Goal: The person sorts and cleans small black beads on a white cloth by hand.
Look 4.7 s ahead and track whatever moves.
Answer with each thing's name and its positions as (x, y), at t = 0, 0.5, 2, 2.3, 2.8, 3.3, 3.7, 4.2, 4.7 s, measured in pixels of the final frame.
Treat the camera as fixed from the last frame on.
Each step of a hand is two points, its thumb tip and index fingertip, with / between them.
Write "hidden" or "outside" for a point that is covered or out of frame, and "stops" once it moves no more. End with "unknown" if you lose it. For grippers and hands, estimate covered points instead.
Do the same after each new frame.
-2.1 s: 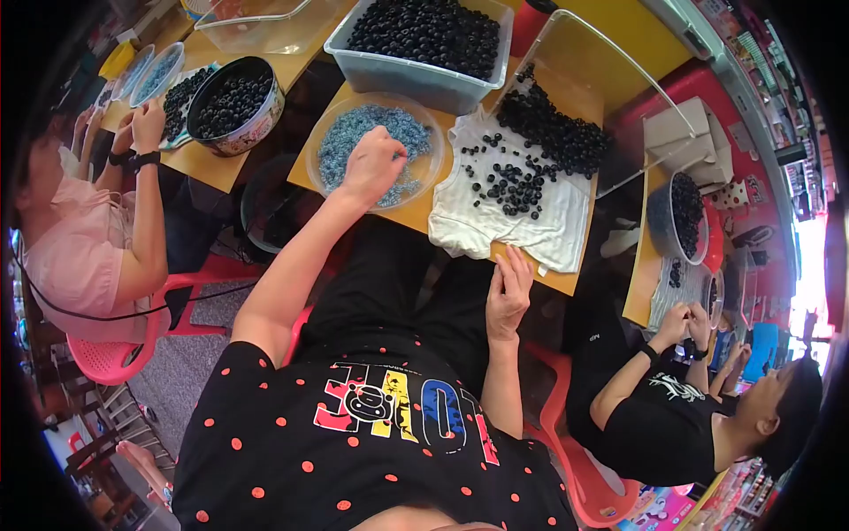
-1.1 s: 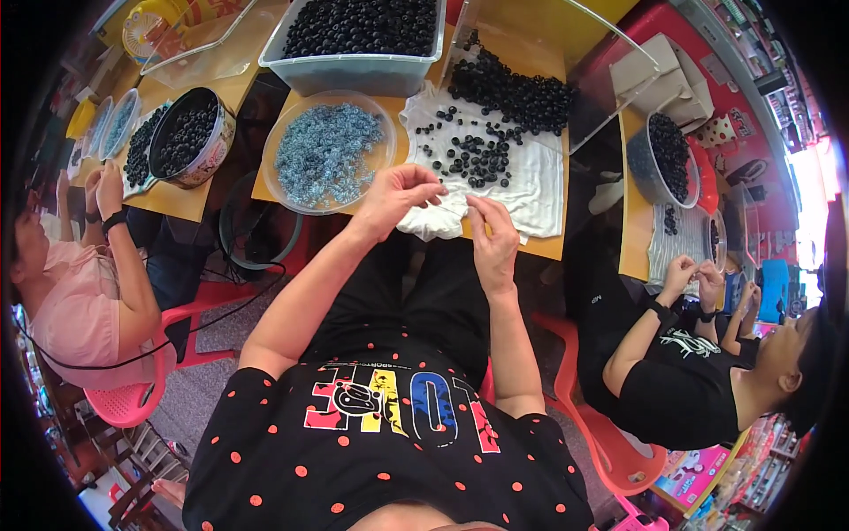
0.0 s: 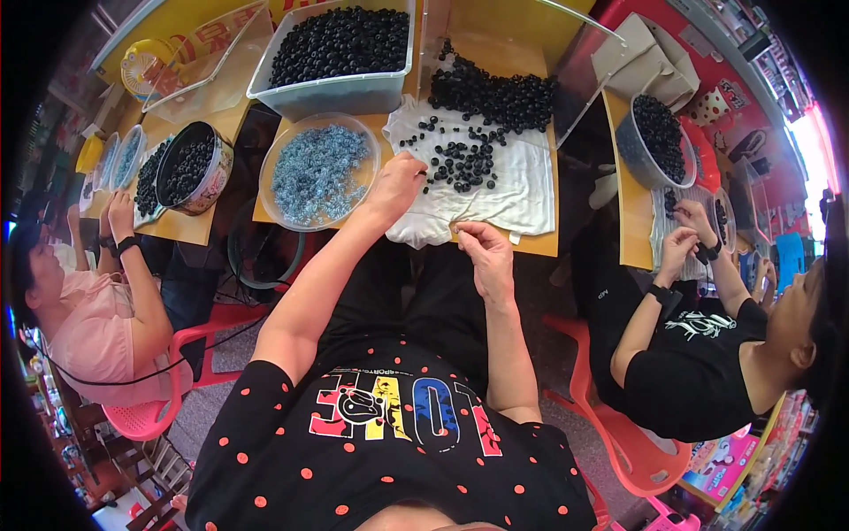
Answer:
black round bead: (426, 174) (429, 202) (429, 237) (421, 231) (397, 228) (406, 229) stops
small black cap: hidden hidden hidden hidden (432, 193) (411, 233) stops
left hand: (423, 176)/(423, 169) (416, 200)/(427, 191) (419, 238)/(423, 230) (410, 233)/(416, 226) (386, 231)/(391, 222) (392, 231)/(400, 221) (395, 233)/(403, 222) stops
right hand: (461, 233)/(457, 224) (460, 233)/(458, 222) (434, 244)/(433, 231) (446, 216)/(443, 206) (425, 197)/(429, 189) (413, 242)/(415, 229) (413, 242)/(415, 233) stops

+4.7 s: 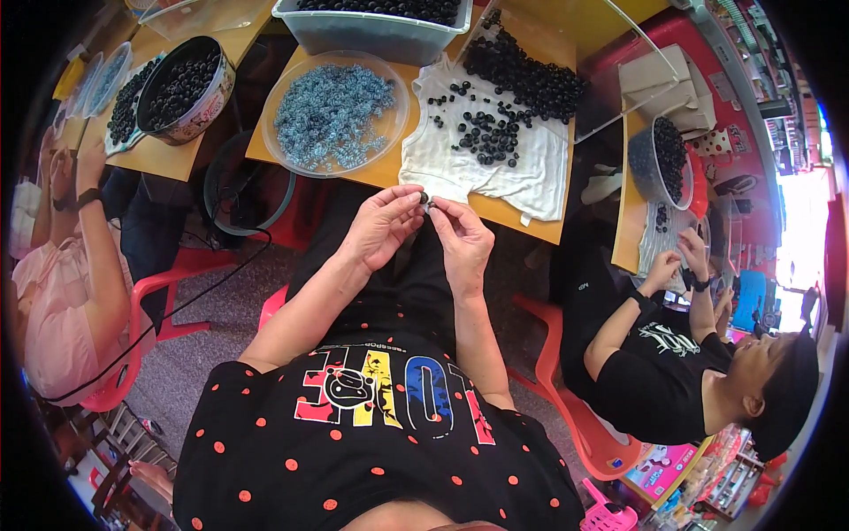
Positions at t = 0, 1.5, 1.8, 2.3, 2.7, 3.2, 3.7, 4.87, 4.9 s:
black round bead: hidden hidden hidden hidden hidden (466, 143) (443, 198) (412, 200) (411, 201)
left hand: (411, 195)/(418, 189) (422, 227)/(424, 220) (431, 226)/(437, 220) outside (423, 145)/(433, 141) (409, 216)/(417, 212) (425, 198)/(432, 195) (398, 201)/(411, 191) (398, 201)/(410, 192)
right hand: (432, 213)/(435, 199) (423, 240)/(425, 221) (442, 238)/(446, 230) (456, 232)/(461, 227) (478, 201)/(484, 193) (464, 149)/(465, 140) (447, 207)/(448, 191) (450, 163)/(450, 155) (451, 163)/(451, 155)

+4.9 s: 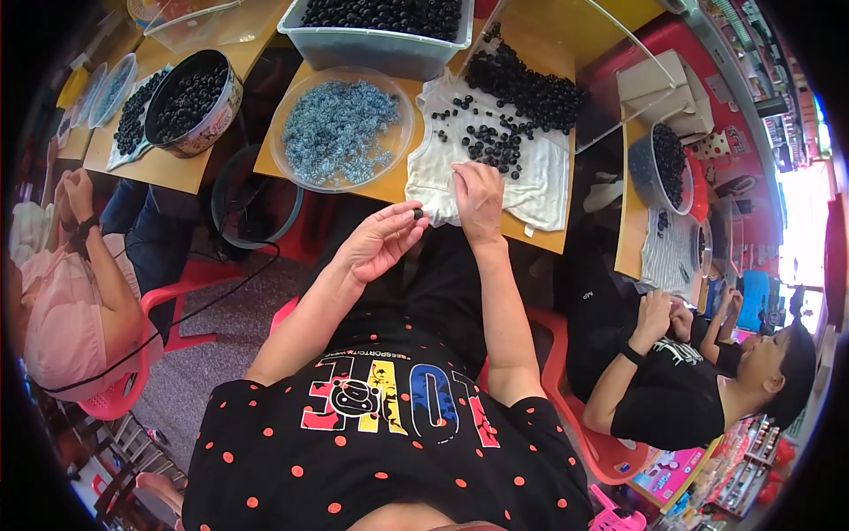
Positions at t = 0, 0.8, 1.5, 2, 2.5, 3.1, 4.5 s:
black round bead: (418, 214) (414, 212) (422, 226) (426, 227) (412, 227) (404, 239) (384, 203)
small black cap: hidden (459, 192) (461, 220) (442, 232) (464, 189) hidden hidden
left hand: (405, 214)/(416, 205) (403, 214)/(413, 204) (410, 227)/(419, 213) (414, 227)/(420, 216) (401, 227)/(409, 218) (393, 236)/(401, 230) (369, 203)/(377, 194)
right hand: (456, 176)/(456, 168) (464, 193)/(459, 185) (467, 225)/(460, 209) (447, 235)/(446, 220) (459, 183)/(460, 175) (401, 144)/(403, 139) (420, 153)/(408, 149)

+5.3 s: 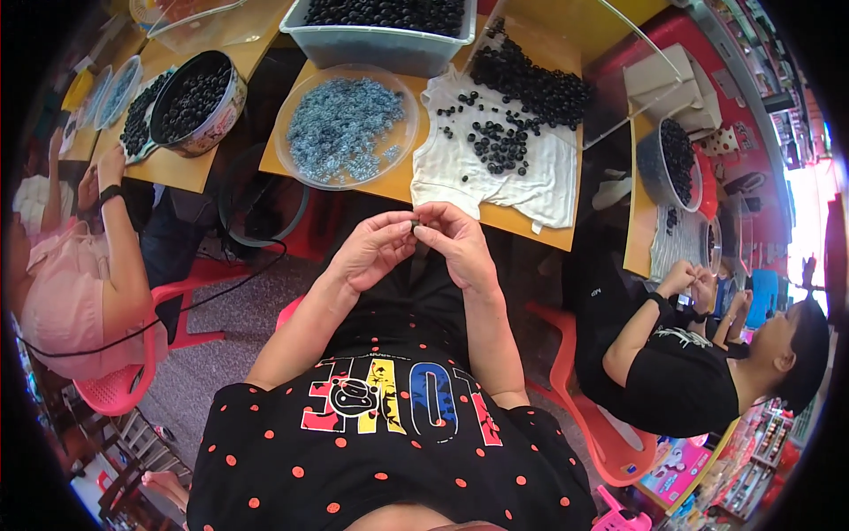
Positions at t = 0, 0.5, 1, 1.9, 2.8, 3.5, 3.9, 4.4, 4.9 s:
black round bead: (415, 223) (418, 231) (426, 207) (433, 220) (434, 241) hidden hidden hidden hidden
black round bead: hidden hidden hidden hidden hidden hidden hidden (517, 170) (466, 216)
small black cap: (464, 178) (467, 174) (456, 206) (436, 221) hidden hidden hidden hidden hidden
left hand: (403, 223)/(411, 214) (407, 229)/(415, 221) (413, 205)/(420, 197) (422, 215)/(426, 210) (422, 237)/(424, 230) (411, 103)/(421, 99) (452, 126)/(452, 110) (435, 241)/(444, 234) (460, 225)/(467, 207)
right hand: (419, 227)/(417, 207) (464, 178)/(466, 167) (450, 215)/(458, 202) (433, 232)/(440, 220) (433, 251)/(440, 237) (476, 236)/(484, 233) (502, 223)/(510, 218) (517, 176)/(523, 163) (477, 219)/(467, 208)

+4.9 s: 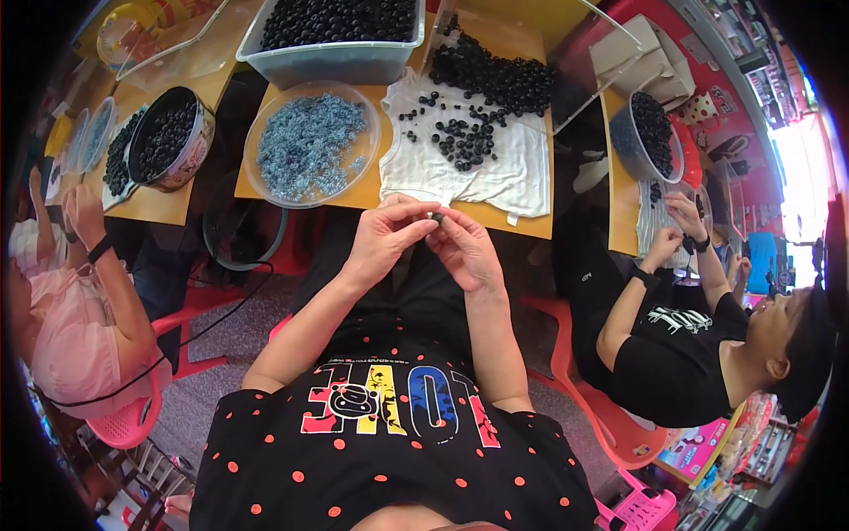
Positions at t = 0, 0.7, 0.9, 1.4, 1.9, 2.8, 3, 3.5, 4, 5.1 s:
black round bead: (436, 218) (388, 236) (374, 241) (354, 219) (364, 212) (380, 243) (386, 239) (386, 229) (400, 214) (402, 237)
small translucent blue insert: hidden hidden hidden (358, 163) (368, 212) hidden hidden hidden hidden hidden
left hand: (430, 227)/(435, 209) (379, 243)/(383, 236) (364, 245)/(371, 234) (342, 225)/(349, 210) (354, 214)/(360, 200) (369, 239)/(384, 232) (375, 237)/(389, 229) (375, 226)/(385, 220) (387, 212)/(395, 204) (389, 231)/(399, 209)
right hand: (448, 219)/(437, 209) (377, 162)/(380, 156) (359, 152)/(364, 147) (363, 165)/(364, 158) (376, 216)/(376, 201) (400, 226)/(394, 208) (492, 165)/(492, 159) (488, 170)/(492, 163) (406, 228)/(412, 216) (397, 248)/(398, 224)

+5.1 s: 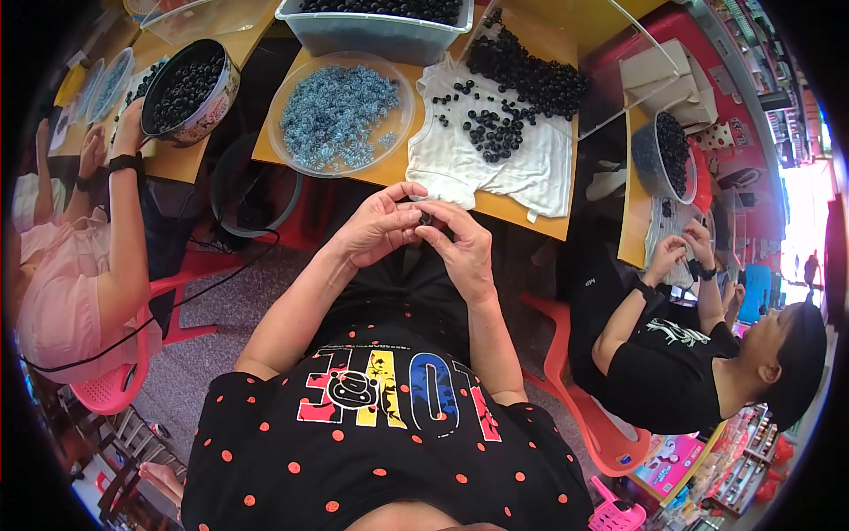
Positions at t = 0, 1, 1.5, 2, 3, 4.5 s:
black round bead: hidden hidden (491, 157) (485, 185) (406, 225) hidden
left hand: (415, 212)/(425, 191) outside (427, 184)/(442, 178) (446, 201)/(450, 195) (395, 221)/(404, 216) (399, 221)/(407, 220)
right hand: (420, 230)/(424, 206) (452, 229)/(452, 223) (491, 165)/(496, 153) (485, 192)/(487, 176) (410, 108)/(410, 102) (403, 118)/(400, 114)

